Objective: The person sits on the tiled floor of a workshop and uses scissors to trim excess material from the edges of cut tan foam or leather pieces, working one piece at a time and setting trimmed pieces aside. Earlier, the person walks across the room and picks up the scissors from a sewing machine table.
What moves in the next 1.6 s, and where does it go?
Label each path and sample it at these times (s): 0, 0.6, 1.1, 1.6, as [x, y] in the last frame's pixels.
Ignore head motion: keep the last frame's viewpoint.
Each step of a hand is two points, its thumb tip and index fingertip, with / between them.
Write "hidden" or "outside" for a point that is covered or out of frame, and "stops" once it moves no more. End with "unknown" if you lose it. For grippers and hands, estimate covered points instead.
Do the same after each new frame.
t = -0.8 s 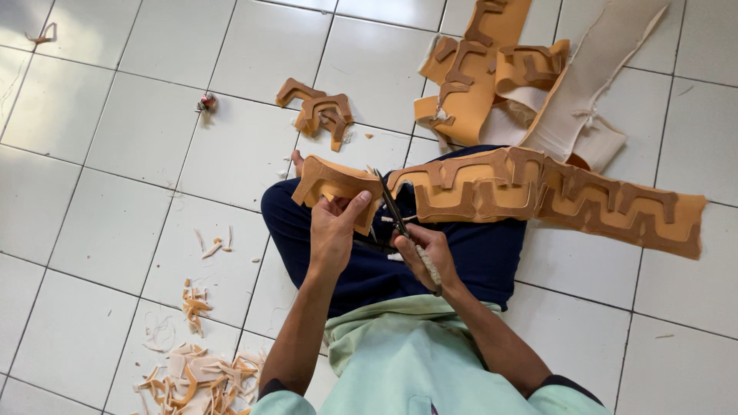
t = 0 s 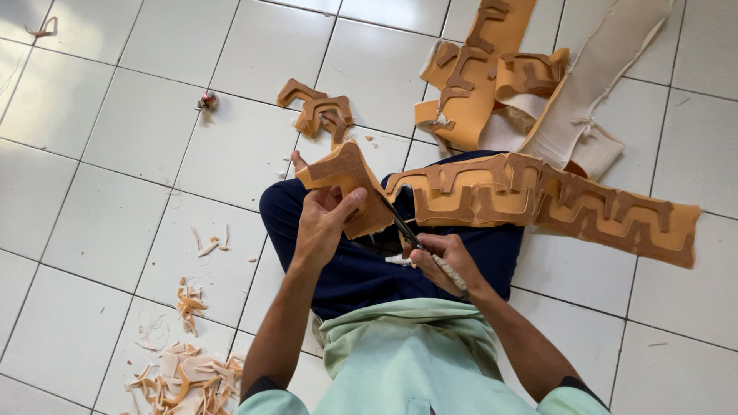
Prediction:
scissors with white-wrapped handle: [415, 241] [423, 237] [416, 221] [425, 229]
tan and brown U-shaped foam piece: [352, 184] [376, 195] [386, 215] [374, 220]
left hand: [367, 198]/[364, 178] [378, 197]/[381, 186] [381, 197]/[385, 191] [375, 202]/[377, 192]
right hand: [411, 253]/[408, 259] [413, 241]/[407, 253] [417, 233]/[398, 227] [425, 240]/[415, 245]

